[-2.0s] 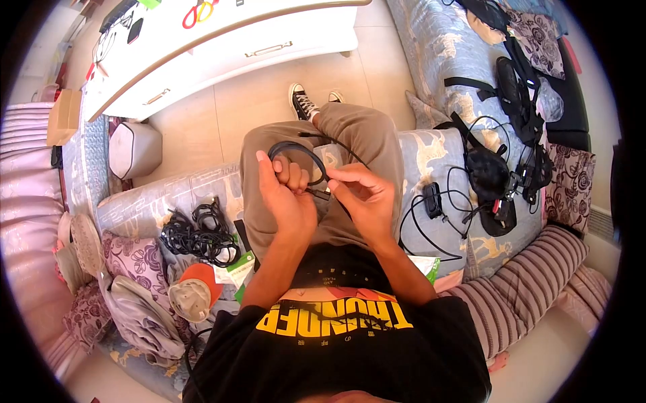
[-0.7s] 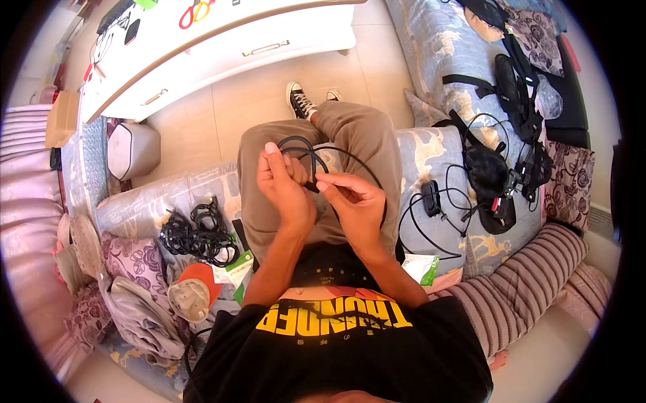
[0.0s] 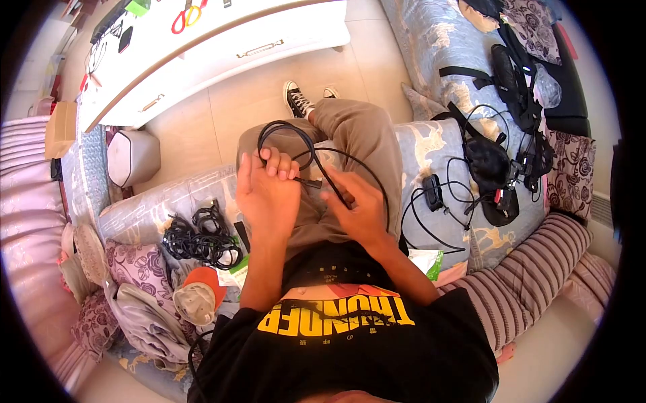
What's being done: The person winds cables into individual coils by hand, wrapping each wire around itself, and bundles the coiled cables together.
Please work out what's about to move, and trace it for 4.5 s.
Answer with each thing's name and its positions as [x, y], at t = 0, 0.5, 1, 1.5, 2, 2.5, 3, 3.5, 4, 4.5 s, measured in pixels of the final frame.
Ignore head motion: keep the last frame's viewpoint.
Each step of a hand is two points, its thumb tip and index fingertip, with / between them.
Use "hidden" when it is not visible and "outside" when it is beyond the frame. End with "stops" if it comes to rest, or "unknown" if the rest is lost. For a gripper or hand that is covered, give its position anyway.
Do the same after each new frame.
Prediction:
black USB cable: [292, 149] [308, 148] [317, 155] [311, 154] [273, 147] [287, 174] [316, 181] [319, 179] [315, 177] [296, 166]
left hand: [242, 152]/[262, 161] [275, 161]/[290, 172] [296, 163]/[307, 165] [321, 181]/[333, 162] [239, 163]/[250, 176] [247, 170]/[253, 184] [280, 165]/[288, 188] [286, 156]/[299, 172] [291, 162]/[302, 178] [263, 153]/[278, 167]
right hand: [325, 196]/[329, 168] [340, 180]/[331, 161] [339, 173]/[338, 170] [329, 191]/[330, 172] [311, 222]/[306, 205] [335, 162]/[329, 137] [321, 183]/[317, 168] [327, 183]/[323, 166] [322, 177]/[328, 172] [418, 129]/[414, 145]

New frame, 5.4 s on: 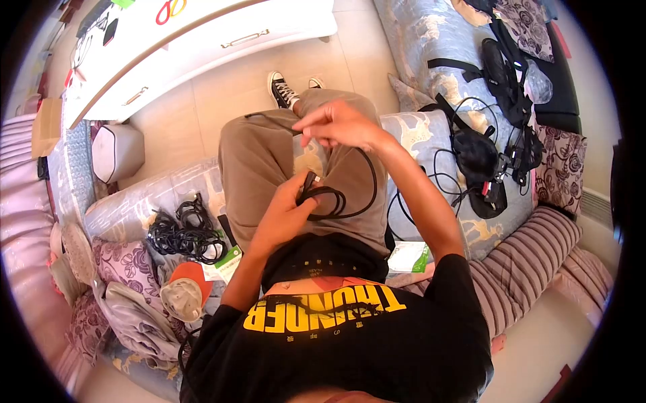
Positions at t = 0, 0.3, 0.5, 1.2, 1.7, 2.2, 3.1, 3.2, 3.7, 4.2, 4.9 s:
black USB cable: [326, 199] [319, 184] [324, 184] [319, 144] [322, 146] [322, 149] [336, 151] [337, 152] [334, 156] [338, 153] [333, 156]
left hand: [318, 199]/[318, 190] [312, 183]/[308, 163] [312, 180]/[313, 158] [303, 149]/[310, 147] [315, 154]/[320, 147] [322, 158]/[324, 149] [338, 159]/[336, 139] [339, 159]/[338, 140] [329, 161]/[331, 148] [328, 156]/[337, 145] [315, 145]/[326, 152]
right hand: [307, 132]/[296, 127] [323, 173]/[309, 169] [331, 188]/[320, 177] [332, 172]/[328, 162] [320, 171]/[318, 161] [319, 169]/[316, 163] [335, 160]/[336, 157] [336, 160]/[337, 156] [339, 166]/[343, 163] [338, 179]/[337, 178] [315, 273]/[308, 255]

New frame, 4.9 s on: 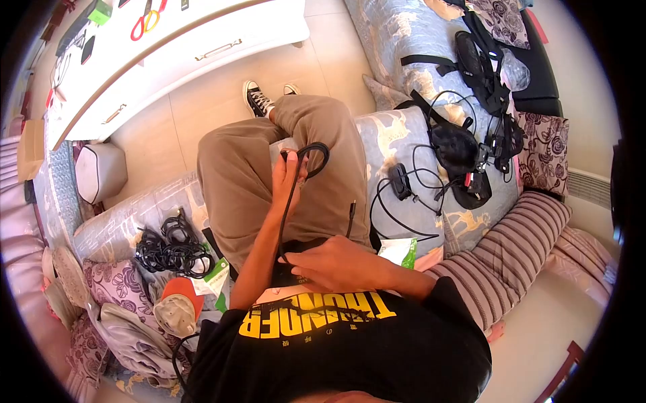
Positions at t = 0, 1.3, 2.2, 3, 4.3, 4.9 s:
black USB cable: [308, 161] [286, 140] [308, 140] [311, 153] [302, 153] [334, 182]
left hand: [290, 152]/[302, 158] [273, 145]/[280, 142] [299, 153]/[308, 139] [303, 156]/[301, 155] [266, 146]/[288, 147] [304, 158]/[319, 167]
right hand: [299, 279]/[291, 261] [344, 176]/[347, 156] [311, 160]/[334, 141] [387, 111]/[377, 110] [395, 124]/[394, 123] [332, 177]/[327, 148]

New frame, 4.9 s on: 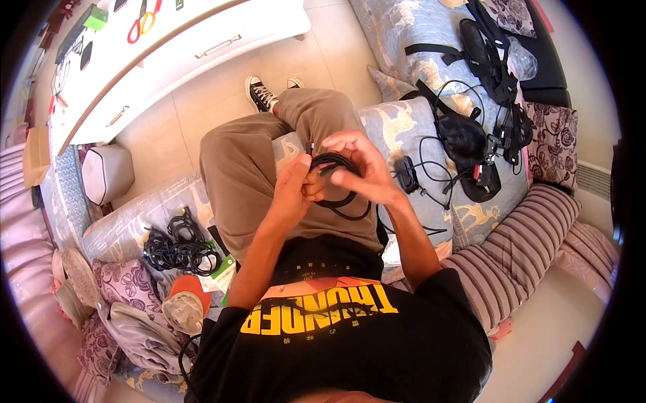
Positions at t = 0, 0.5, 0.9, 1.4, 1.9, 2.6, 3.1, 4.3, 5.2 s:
black USB cable: [335, 179] [334, 180] [329, 173] [325, 160] [331, 174] [338, 177] [339, 186] [317, 194] [320, 196]
left hand: [303, 155]/[320, 164] [311, 158]/[326, 169] [307, 149]/[326, 149] [311, 159]/[313, 140] [320, 176]/[321, 165] [330, 188]/[325, 178] [332, 196]/[329, 188] [312, 167]/[313, 174] [317, 167]/[314, 174]
right hand: [332, 175]/[326, 144] [361, 119]/[359, 110] [372, 107]/[363, 95] [368, 111]/[361, 95] [342, 145]/[327, 134] [350, 174]/[343, 167] [360, 186]/[353, 178] [330, 182]/[323, 176] [332, 173]/[330, 179]

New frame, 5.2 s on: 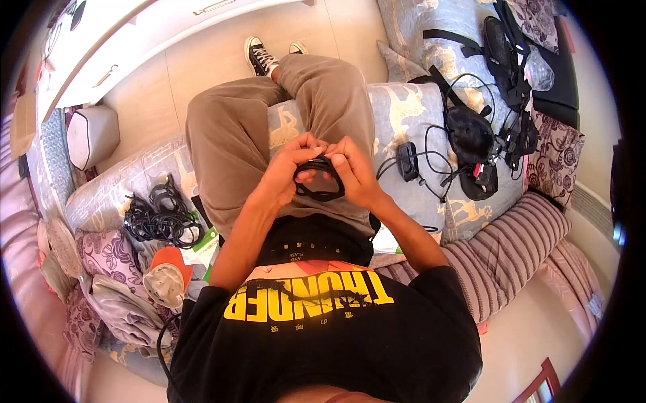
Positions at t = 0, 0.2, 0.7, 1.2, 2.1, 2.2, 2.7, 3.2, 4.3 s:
black USB cable: [319, 178] [319, 176] [321, 175] [328, 161] [316, 158] [311, 156] [317, 160] [329, 162] [324, 171]
left hand: [319, 146]/[314, 153] [315, 143]/[310, 150] [316, 144]/[305, 151] [314, 135]/[315, 133] [287, 126]/[289, 134] [280, 123]/[283, 131] [285, 134]/[289, 142] [289, 159]/[288, 162] [313, 154]/[321, 157]
right hand: [335, 155]/[331, 160] [333, 150]/[330, 158] [337, 159]/[326, 157] [354, 138]/[339, 131] [339, 157]/[335, 132] [337, 165]/[330, 133] [346, 156]/[338, 130] [353, 142]/[353, 125] [332, 145]/[326, 144]

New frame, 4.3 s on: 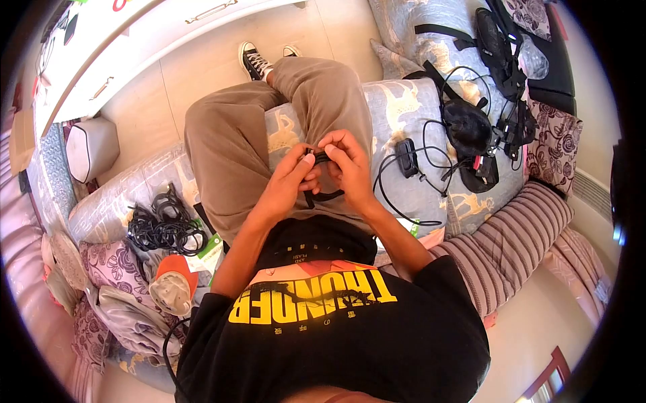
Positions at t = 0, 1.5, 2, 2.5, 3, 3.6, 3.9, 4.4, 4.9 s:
black USB cable: [323, 171] [194, 213] [169, 234] [182, 236] stops
black cable with silver plug: [392, 189] [392, 189] [392, 189] [392, 189] [401, 170] [351, 159] [354, 161] [354, 172] [311, 173]
left hand: [311, 155]/[320, 158] [164, 236]/[161, 215] [161, 254]/[165, 241] [369, 226]/[385, 216] [362, 163]/[363, 163] [290, 151]/[296, 157] [312, 168]/[314, 178] [306, 173]/[303, 157] [314, 211]/[300, 179]
right hand: [330, 146]/[324, 144] [236, 214]/[220, 201] [280, 203]/[270, 195] [454, 205]/[462, 194] [438, 196]/[440, 183] [403, 178]/[409, 174] [396, 168]/[396, 153] [390, 188]/[376, 181] [325, 230]/[320, 187]

